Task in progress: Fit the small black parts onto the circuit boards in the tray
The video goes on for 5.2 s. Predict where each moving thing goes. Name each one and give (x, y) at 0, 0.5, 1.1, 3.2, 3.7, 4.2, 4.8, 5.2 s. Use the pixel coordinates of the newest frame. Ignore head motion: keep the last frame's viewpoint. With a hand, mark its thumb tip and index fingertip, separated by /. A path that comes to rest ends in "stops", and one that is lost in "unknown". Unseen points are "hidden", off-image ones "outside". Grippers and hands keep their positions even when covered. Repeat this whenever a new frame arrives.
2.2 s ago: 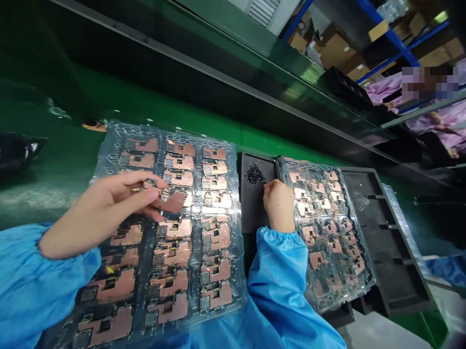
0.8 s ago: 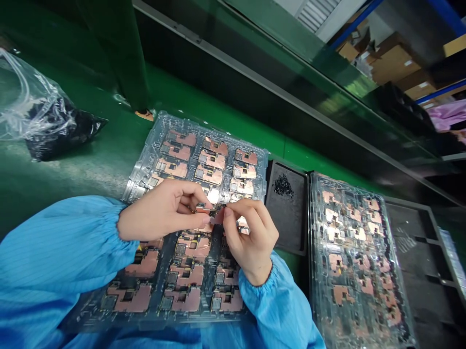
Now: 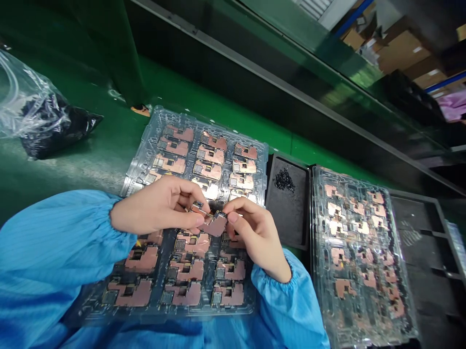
copper-shielded circuit board: (210, 221) (210, 223) (212, 223) (237, 250) stops
copper-shielded circuit board: (230, 269) (230, 269) (230, 269) hidden hidden hidden (208, 211) (208, 213)
right hand: (228, 212)/(224, 215) (222, 215)/(220, 219) (229, 216)/(228, 221) (248, 241)/(246, 242) (294, 196)/(289, 195) (278, 180)/(274, 183) (226, 209)/(226, 215) (223, 207)/(223, 211)

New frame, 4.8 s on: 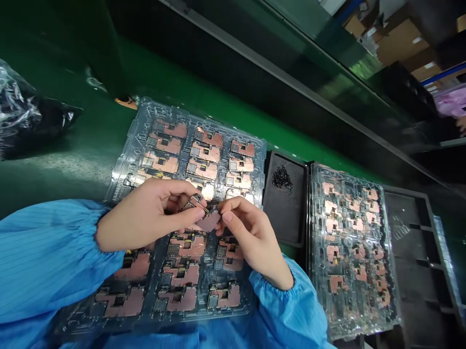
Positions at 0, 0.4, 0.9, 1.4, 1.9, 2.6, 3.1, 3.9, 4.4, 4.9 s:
copper-shielded circuit board: (202, 214) (201, 216) (202, 221) (204, 226) (240, 273) (226, 271) stops
copper-shielded circuit board: (224, 297) (224, 297) (224, 297) (224, 297) (224, 297) (225, 300) (211, 258) (189, 193) (195, 208) (194, 216)
left hand: (205, 209)/(201, 208) (205, 210)/(203, 212) (205, 212)/(201, 215) (207, 217)/(205, 218) (197, 325)/(210, 290) (212, 328)/(220, 328) unknown
right hand: (222, 214)/(221, 219) (218, 211)/(218, 214) (219, 213)/(215, 221) (226, 216)/(220, 221) (258, 266)/(250, 270) (264, 262)/(259, 254) (296, 193)/(292, 193) (223, 223)/(224, 221) (202, 239)/(215, 216) (197, 240)/(211, 219)

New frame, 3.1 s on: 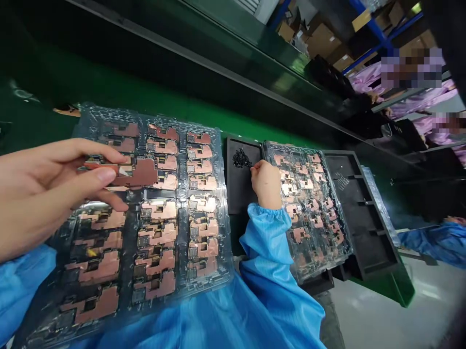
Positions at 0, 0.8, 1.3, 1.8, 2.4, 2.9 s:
copper-shielded circuit board: (183, 239) (147, 182) (157, 196) (159, 204) (156, 206) (158, 210)
right hand: (255, 168)/(253, 170) (182, 199)/(183, 197) (163, 216)/(174, 195) (162, 220)/(173, 200) (165, 211)/(176, 199) (163, 218)/(176, 205)

